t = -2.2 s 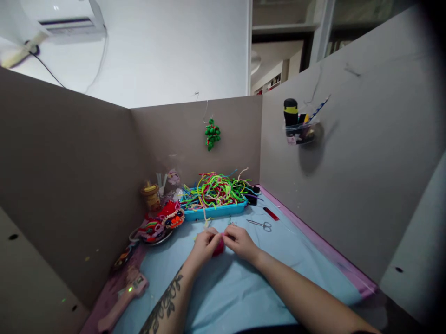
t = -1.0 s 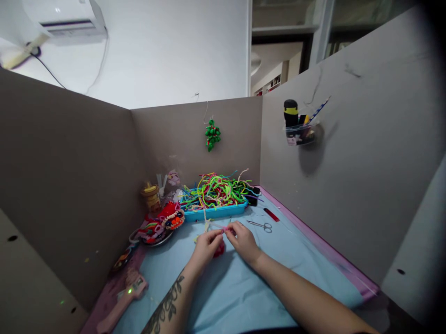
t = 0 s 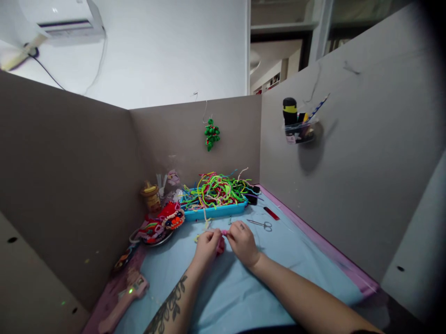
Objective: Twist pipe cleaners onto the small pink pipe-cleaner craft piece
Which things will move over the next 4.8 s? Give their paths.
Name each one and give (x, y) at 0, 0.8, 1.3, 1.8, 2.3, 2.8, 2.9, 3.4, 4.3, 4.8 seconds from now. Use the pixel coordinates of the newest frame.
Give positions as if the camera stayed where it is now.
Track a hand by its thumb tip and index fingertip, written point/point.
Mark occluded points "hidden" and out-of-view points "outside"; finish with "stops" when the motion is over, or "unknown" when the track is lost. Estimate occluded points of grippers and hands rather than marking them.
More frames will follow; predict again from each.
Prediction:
left hand: (222, 228)/(222, 246) (216, 231)/(220, 232) (216, 232)/(220, 229) (219, 233)/(221, 230) (223, 235)/(225, 234) (217, 232)/(220, 232) (217, 233)/(220, 233) (217, 232)/(219, 227) (221, 234)/(222, 234) (220, 231)/(220, 239)
right hand: (230, 231)/(229, 238) (221, 234)/(222, 243) (225, 227)/(226, 234) (227, 228)/(229, 232) (229, 233)/(231, 235) (223, 236)/(222, 231) (223, 234)/(221, 237) (226, 226)/(227, 235) (228, 231)/(231, 234) (229, 235)/(227, 234)

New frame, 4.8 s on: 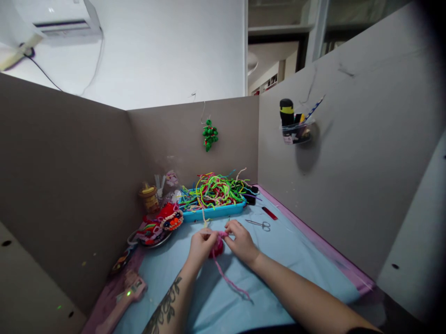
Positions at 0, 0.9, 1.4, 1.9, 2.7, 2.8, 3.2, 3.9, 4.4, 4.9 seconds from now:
left hand: (218, 232)/(218, 239) (216, 234)/(219, 232) (221, 236)/(221, 230) (222, 236)/(223, 232) (214, 230)/(212, 230) (214, 231)/(213, 231) (216, 231)/(215, 231) (218, 229)/(218, 235) stops
right hand: (227, 236)/(225, 234) (226, 225)/(226, 235) (227, 229)/(227, 230) (228, 231)/(230, 234) (224, 233)/(220, 229) (224, 233)/(219, 233) (223, 236)/(217, 235) (221, 235)/(216, 232) (221, 237)/(219, 248) (220, 241)/(221, 243)

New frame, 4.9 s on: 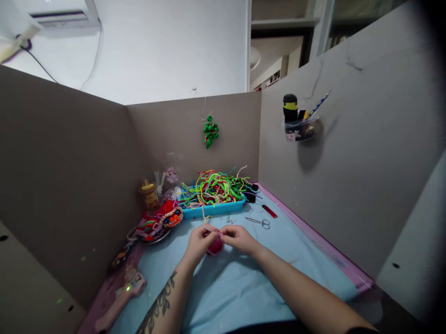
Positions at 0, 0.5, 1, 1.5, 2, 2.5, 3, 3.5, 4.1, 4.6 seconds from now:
right hand: (220, 238)/(220, 240) (222, 238)/(223, 242) (222, 236)/(221, 240) (220, 234)/(219, 237) (224, 226)/(224, 234) (226, 231)/(226, 232) (225, 235)/(224, 230) (224, 228)/(223, 236) (227, 228)/(225, 232) (227, 231)/(227, 236)

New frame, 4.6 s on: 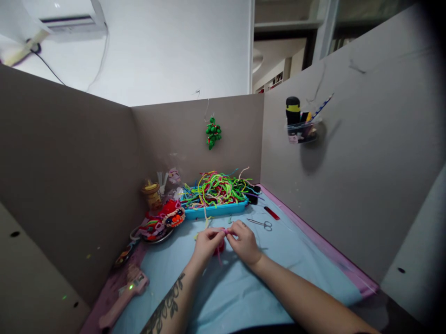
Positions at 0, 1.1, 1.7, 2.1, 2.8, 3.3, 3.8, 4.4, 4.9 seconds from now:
left hand: (226, 232)/(227, 236) (222, 234)/(222, 229) (225, 232)/(224, 229) (224, 231)/(224, 231) (221, 232)/(223, 232) (219, 232)/(221, 227) (223, 234)/(223, 232) (222, 232)/(222, 231) (219, 233)/(221, 228)
right hand: (229, 232)/(229, 237) (226, 233)/(226, 241) (228, 226)/(226, 231) (229, 230)/(228, 234) (227, 236)/(225, 232) (228, 229)/(225, 233) (231, 230)/(228, 232) (227, 236)/(224, 229) (226, 234)/(221, 233)

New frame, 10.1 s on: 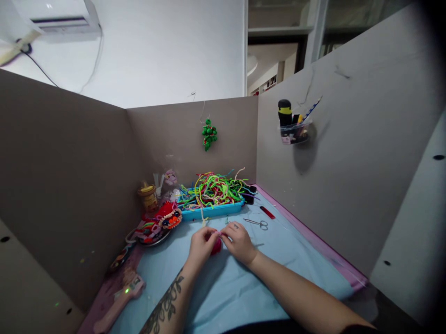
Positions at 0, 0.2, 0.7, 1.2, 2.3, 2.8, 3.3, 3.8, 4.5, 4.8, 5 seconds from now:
pink pipe cleaner: (219, 234) (219, 234) (219, 234) (218, 233) (219, 233) (218, 234) (218, 235) (215, 228) (204, 224) (191, 220) (180, 219)
thin metal rod: hidden hidden hidden hidden hidden hidden hidden (225, 230) (218, 231) (216, 225) (221, 219)
left hand: (218, 233)/(218, 234) (218, 233)/(218, 236) (217, 233)/(217, 237) (216, 234)/(217, 231) (218, 234)/(218, 233) (215, 234)/(217, 236) (214, 235)/(216, 236) (206, 225)/(205, 222) (208, 224)/(207, 223) (195, 219)/(195, 219) (184, 217)/(184, 217)
right hand: (222, 234)/(221, 237) (222, 234)/(221, 236) (222, 235)/(221, 236) (222, 235)/(221, 236) (222, 234)/(221, 236) (221, 235)/(221, 238) (220, 236)/(220, 237) (225, 231)/(222, 233) (223, 235)/(219, 236) (226, 230)/(223, 233) (232, 223)/(230, 227)

